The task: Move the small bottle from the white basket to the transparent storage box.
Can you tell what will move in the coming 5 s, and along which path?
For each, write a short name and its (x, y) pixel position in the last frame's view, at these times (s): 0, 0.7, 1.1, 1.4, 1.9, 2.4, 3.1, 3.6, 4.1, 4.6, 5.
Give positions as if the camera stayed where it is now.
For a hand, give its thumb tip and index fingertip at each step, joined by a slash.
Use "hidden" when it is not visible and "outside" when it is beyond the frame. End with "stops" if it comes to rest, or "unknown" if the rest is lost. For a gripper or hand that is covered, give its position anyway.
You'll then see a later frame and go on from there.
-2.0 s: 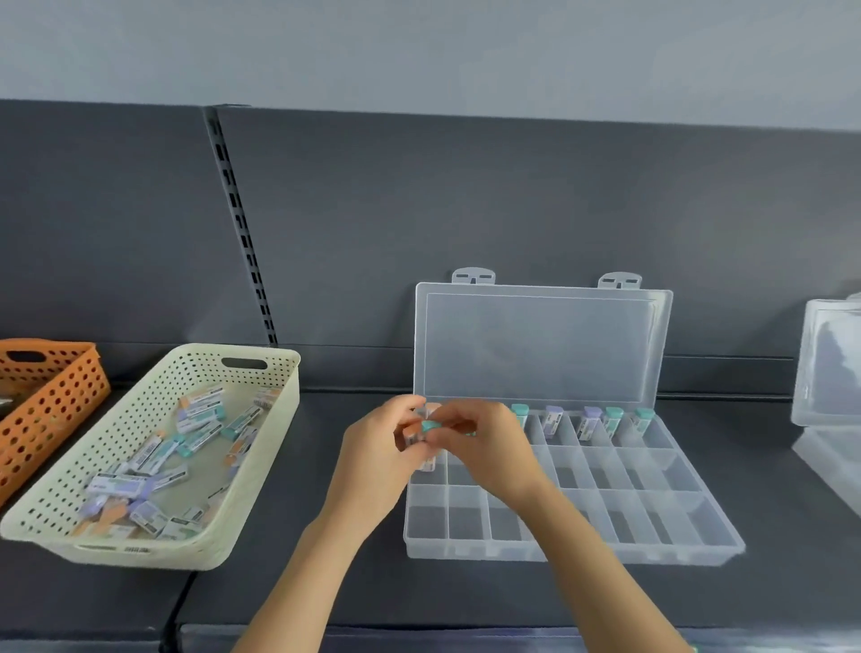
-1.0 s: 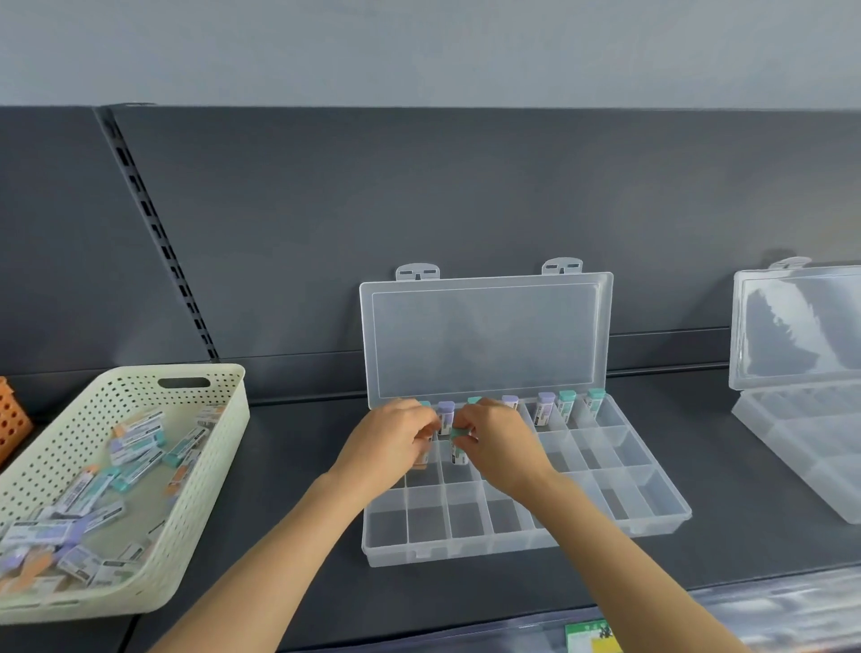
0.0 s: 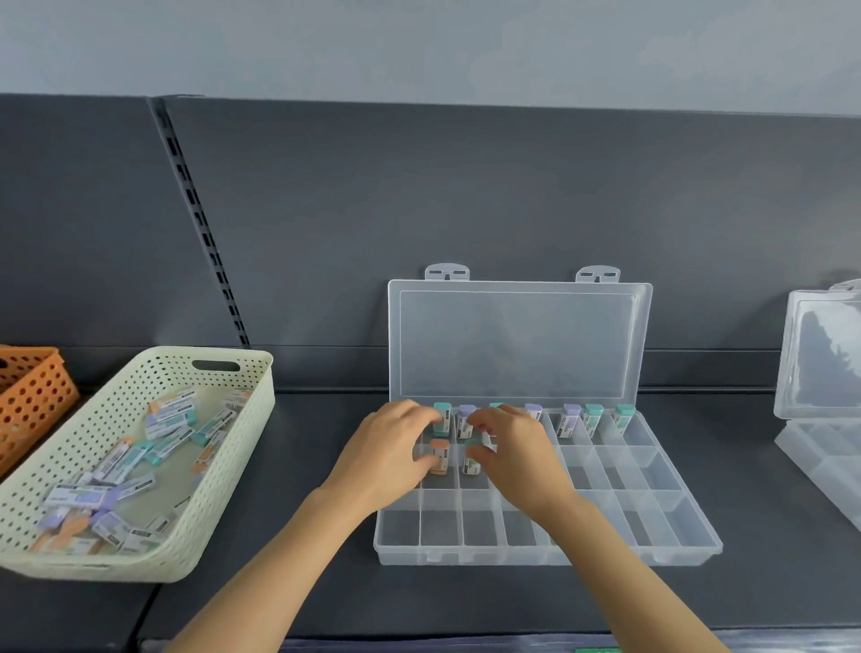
small bottle with teal cap: hidden hidden hidden hidden hidden hidden (49, 383) (64, 389) (117, 374) (316, 390) (447, 404)
small bottle with orange cap: hidden hidden hidden hidden hidden hidden hidden hidden (179, 372) (401, 404) (549, 431)
small bottle with teal cap: hidden hidden hidden hidden hidden hidden hidden hidden (116, 380) (330, 407) (472, 424)
small bottle with purple cap: hidden hidden hidden hidden hidden hidden hidden hidden (184, 363) (425, 408) (570, 426)
left hand: (442, 449)/(446, 407) (275, 435)/(261, 389) (140, 444)/(149, 403) (131, 434)/(143, 410) (168, 439)/(171, 424) (167, 451)/(159, 440) (54, 389)/(68, 375) (60, 394)/(82, 374) (131, 385)/(143, 369) (344, 392)/(344, 392) (469, 394)/(475, 394)
right hand: (472, 441)/(466, 417) (326, 444)/(339, 404) (207, 423)/(220, 388) (169, 416)/(181, 389) (198, 404)/(205, 383) (188, 402)/(193, 384) (167, 413)/(159, 406) (140, 428)/(176, 423) (188, 373)/(174, 370) (400, 388)/(399, 400) (543, 417)/(536, 415)

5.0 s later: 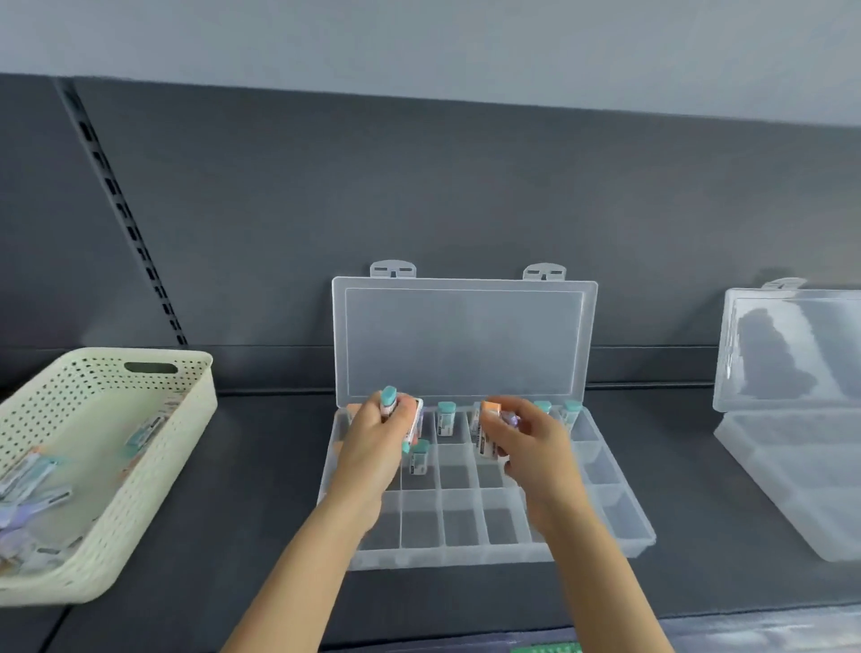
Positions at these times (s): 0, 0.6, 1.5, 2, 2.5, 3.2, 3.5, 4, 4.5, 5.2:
small bottle with teal cap: (387, 403) (458, 427) (449, 453) stops
small bottle with orange cap: (488, 428) (487, 443) (491, 453) stops
small bottle with teal cap: (412, 423) (426, 425) (447, 429) (516, 421) (533, 444) (529, 458) (522, 451) stops
small bottle with purple cap: (509, 423) (506, 428) (521, 424) (582, 412) (570, 432) (560, 454) stops
left hand: (409, 392)/(418, 392) (470, 431)/(462, 418) (473, 454)/(449, 410) (505, 408)/(533, 409) (526, 429)/(536, 427) (528, 438)/(536, 423) (539, 445)/(537, 404) (456, 426)/(438, 365) (277, 435)/(264, 382) (84, 444)/(106, 402)
right hand: (483, 414)/(477, 413) (494, 425)/(502, 437) (511, 430)/(506, 427) (574, 410)/(565, 411) (566, 429)/(561, 423) (561, 436)/(554, 437) (553, 439)/(548, 408) (473, 430)/(476, 386) (330, 418)/(341, 375) (110, 421)/(135, 386)

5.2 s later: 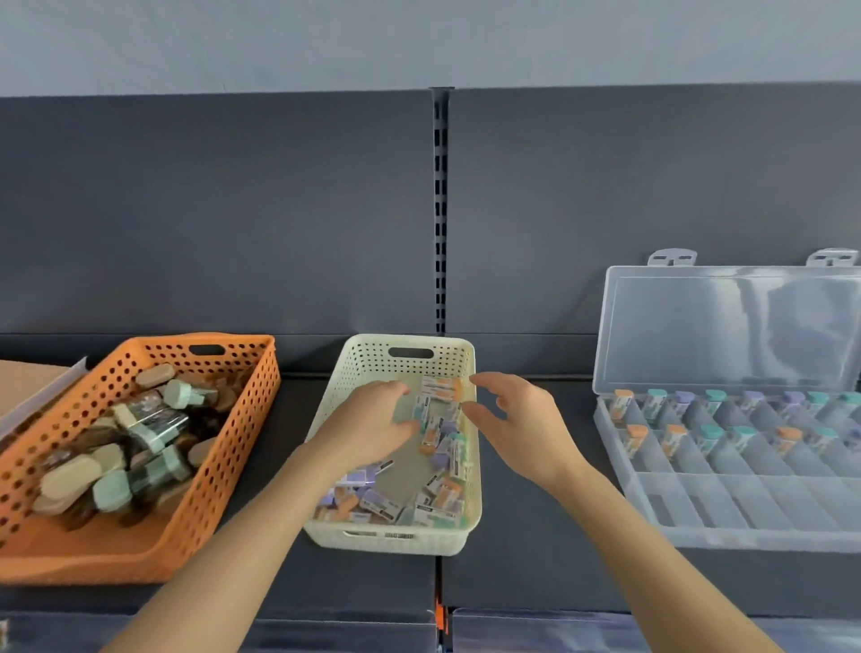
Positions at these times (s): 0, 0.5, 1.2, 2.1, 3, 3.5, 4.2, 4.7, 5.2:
small bottle with orange cap: hidden hidden hidden hidden (568, 377) (816, 404) outside stops
small bottle with teal cap: hidden hidden (365, 377) (350, 383) (545, 379) (779, 400) outside outside (833, 430)
left hand: (418, 419)/(412, 383) (436, 440)/(418, 391) (372, 381)/(363, 387) (367, 384)/(367, 373) (557, 354)/(550, 386) (776, 378)/(766, 393) outside outside (829, 421)/(835, 416)
right hand: (468, 398)/(467, 368) (460, 373)/(463, 347) (422, 387)/(424, 395) (404, 401)/(403, 391) (577, 354)/(566, 367) (833, 386)/(820, 387) outside outside outside

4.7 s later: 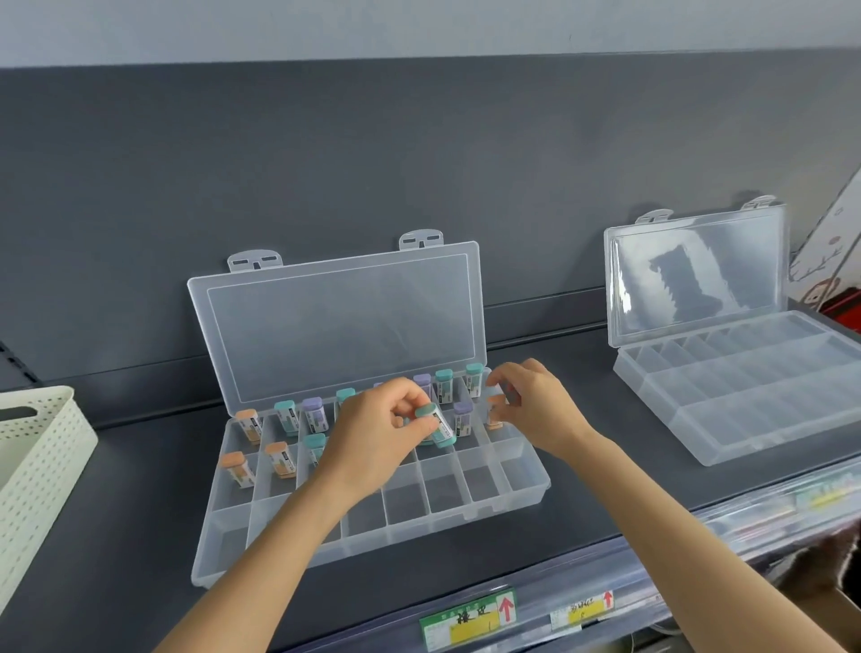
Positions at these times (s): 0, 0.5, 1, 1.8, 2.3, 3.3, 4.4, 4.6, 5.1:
small bottle with teal cap: (436, 425) (349, 431) (214, 501) (220, 519) stops
small bottle with orange cap: hidden (423, 391) (275, 483) (276, 513) (279, 505) stops
small bottle with orange cap: hidden hidden hidden hidden (235, 490) (317, 500) stops
left hand: (436, 415)/(432, 413) (352, 420)/(350, 415) (219, 493)/(217, 488) (229, 507)/(222, 462) (238, 425)/(230, 449) (268, 472)/(263, 438) (142, 506)/(133, 455) outside/(4, 474) outside
right hand: (493, 401)/(487, 383) (420, 388)/(402, 373) (262, 459)/(245, 457) (259, 494)/(251, 475) (242, 533)/(233, 510) (309, 479)/(304, 482) (181, 483)/(173, 434) (52, 503)/(65, 441) outside

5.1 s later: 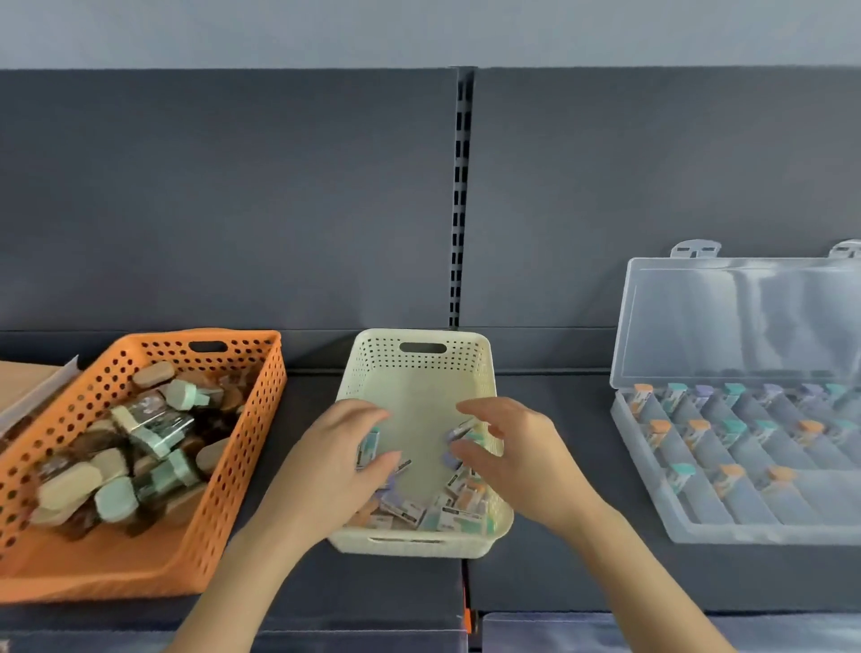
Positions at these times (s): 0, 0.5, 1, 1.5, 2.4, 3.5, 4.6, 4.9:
small bottle with purple cap: hidden hidden hidden hidden hidden (472, 413) (860, 470) outside
small bottle with orange cap: hidden hidden hidden hidden (414, 383) (540, 398) outside outside
small bottle with teal cap: hidden hidden hidden hidden (411, 401) (538, 446) outside outside
left hand: (397, 447)/(393, 403) (342, 454)/(328, 389) (343, 462)/(330, 398) (345, 464)/(332, 406) (365, 458)/(362, 407) (478, 411)/(490, 396) (849, 458)/(857, 447) outside
right hand: (454, 435)/(453, 393) (357, 463)/(370, 400) (360, 489)/(365, 441) (404, 440)/(399, 437) (428, 386)/(428, 405) (551, 402)/(552, 433) outside outside

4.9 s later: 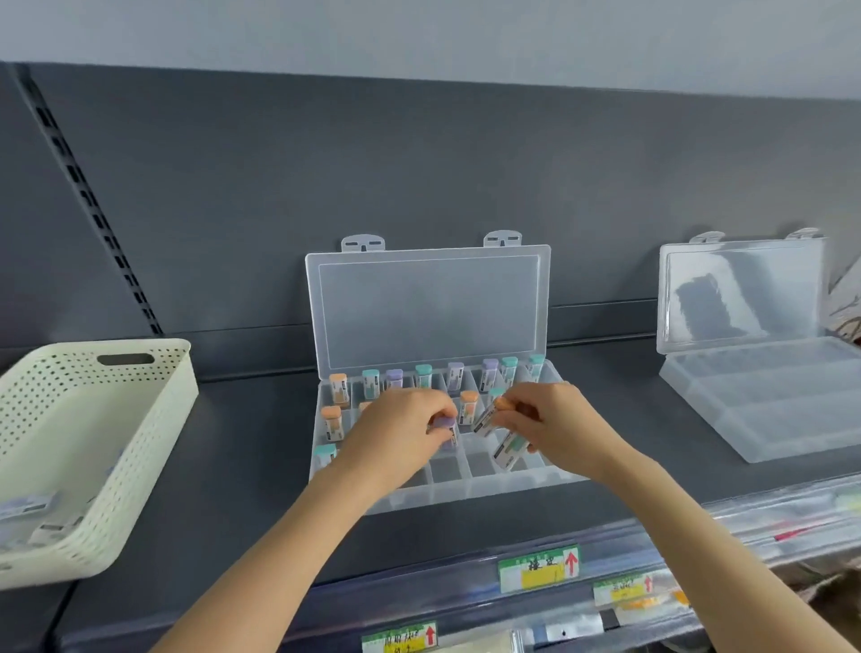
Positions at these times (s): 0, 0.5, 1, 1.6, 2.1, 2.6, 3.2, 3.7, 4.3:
small bottle with purple cap: (447, 429) (444, 449) hidden hidden hidden hidden (435, 446) stops
small bottle with orange cap: (491, 415) (493, 418) (494, 415) (480, 440) stops
left hand: (449, 418)/(457, 416) (449, 433)/(452, 425) (501, 420)/(500, 403) (482, 429)/(484, 434) (491, 433)/(491, 402) (494, 426)/(487, 381) (349, 400)/(340, 348) (94, 431)/(101, 379) (81, 505)/(116, 455)
right hand: (492, 411)/(506, 425) (495, 411)/(506, 418) (496, 410)/(500, 417) (522, 421)/(511, 409) (520, 425)/(509, 420) (512, 429)/(498, 395) (384, 406)/(377, 358) (160, 421)/(173, 370) (58, 421)/(78, 381)

